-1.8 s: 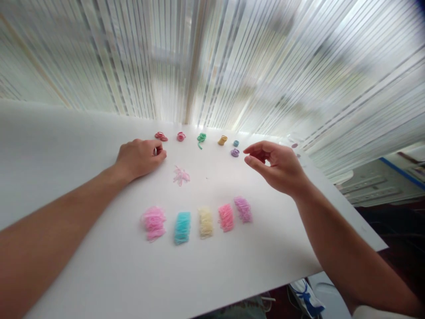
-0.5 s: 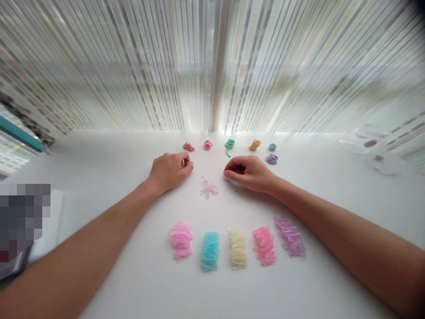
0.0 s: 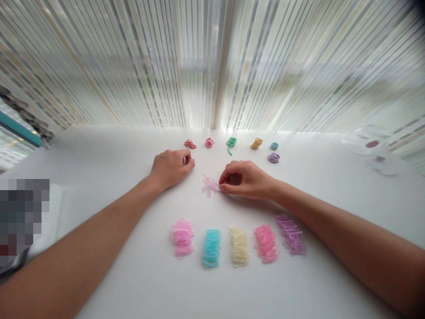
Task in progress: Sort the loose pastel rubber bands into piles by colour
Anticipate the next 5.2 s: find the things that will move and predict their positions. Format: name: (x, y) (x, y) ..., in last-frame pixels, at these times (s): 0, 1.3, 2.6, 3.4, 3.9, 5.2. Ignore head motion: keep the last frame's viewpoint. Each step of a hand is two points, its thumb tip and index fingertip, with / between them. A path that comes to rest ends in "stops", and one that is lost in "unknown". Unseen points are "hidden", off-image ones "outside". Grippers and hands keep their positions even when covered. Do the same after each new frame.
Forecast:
pale yellow rubber band: (216, 186) (224, 176) (226, 174) (242, 225) (244, 230) hidden
right hand: (222, 188)/(222, 188) (230, 178)/(230, 177) (233, 175)/(232, 176) (255, 224)/(254, 231) (255, 229)/(256, 236) (265, 203)/(262, 201)

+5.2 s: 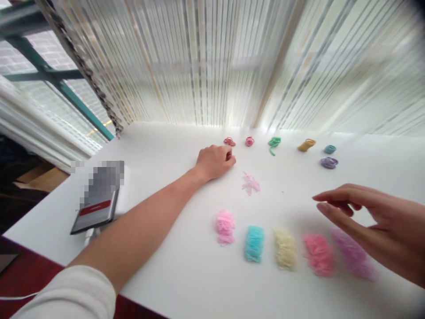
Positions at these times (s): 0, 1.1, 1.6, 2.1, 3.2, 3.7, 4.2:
right hand: (319, 207)/(314, 205) (335, 180)/(330, 183) (334, 181)/(331, 185) (306, 158)/(307, 163) (271, 175)/(264, 172) (269, 183)/(254, 181) (268, 181)/(258, 178)

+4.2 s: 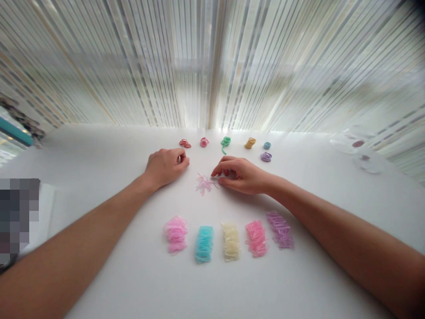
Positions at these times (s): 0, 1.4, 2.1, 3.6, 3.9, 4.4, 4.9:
lilac rubber band: (214, 183) (231, 183) (228, 183) (282, 215) hidden hidden hidden
right hand: (221, 181)/(212, 179) (238, 181)/(238, 181) (236, 182)/(237, 182) (290, 217)/(292, 219) (290, 205)/(297, 209) (247, 174)/(248, 176) (211, 178)/(208, 177)

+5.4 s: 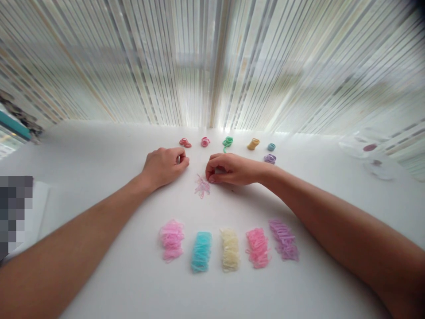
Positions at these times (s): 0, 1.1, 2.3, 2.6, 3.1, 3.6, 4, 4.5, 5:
lilac rubber band: (205, 179) (211, 174) (264, 183) (299, 202) (290, 228) (290, 229) (289, 231) hidden hidden
right hand: (212, 180)/(209, 182) (218, 171)/(217, 173) (273, 183)/(276, 187) (308, 203)/(313, 211) (301, 228)/(306, 236) (302, 229)/(302, 235) (300, 230)/(298, 235) (301, 205)/(303, 211) (299, 186)/(297, 184)

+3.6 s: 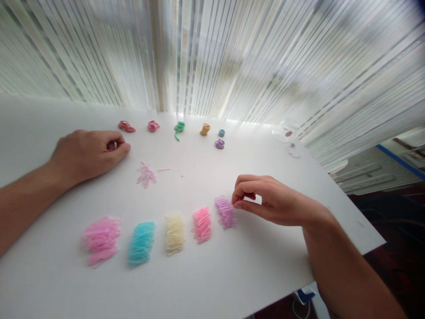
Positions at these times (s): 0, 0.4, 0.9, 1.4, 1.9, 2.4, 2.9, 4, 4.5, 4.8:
left hand: (126, 147)/(116, 151) (124, 148)/(113, 153) (125, 147)/(118, 151) (127, 149)/(124, 153) stops
right hand: (236, 203)/(236, 208) (235, 205)/(234, 209) (237, 184)/(239, 189) (238, 168)/(237, 167) (229, 158)/(231, 160) (169, 151)/(176, 153) (167, 175)/(169, 173) (167, 168)/(173, 171) stops

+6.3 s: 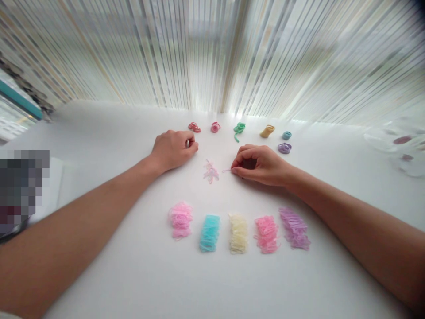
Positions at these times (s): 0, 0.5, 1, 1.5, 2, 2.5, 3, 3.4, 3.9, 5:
light pink rubber band: (226, 171) (227, 172) (227, 170) (227, 172) (229, 171) (225, 168) (174, 221) (173, 230) (178, 233) hidden
right hand: (232, 173)/(234, 173) (232, 171)/(236, 172) (232, 172)/(237, 172) (233, 171)/(236, 172) (236, 169)/(236, 171) (232, 168)/(236, 173) (183, 214)/(182, 225) (182, 227)/(180, 237) (185, 232)/(189, 241) (228, 172)/(225, 175)

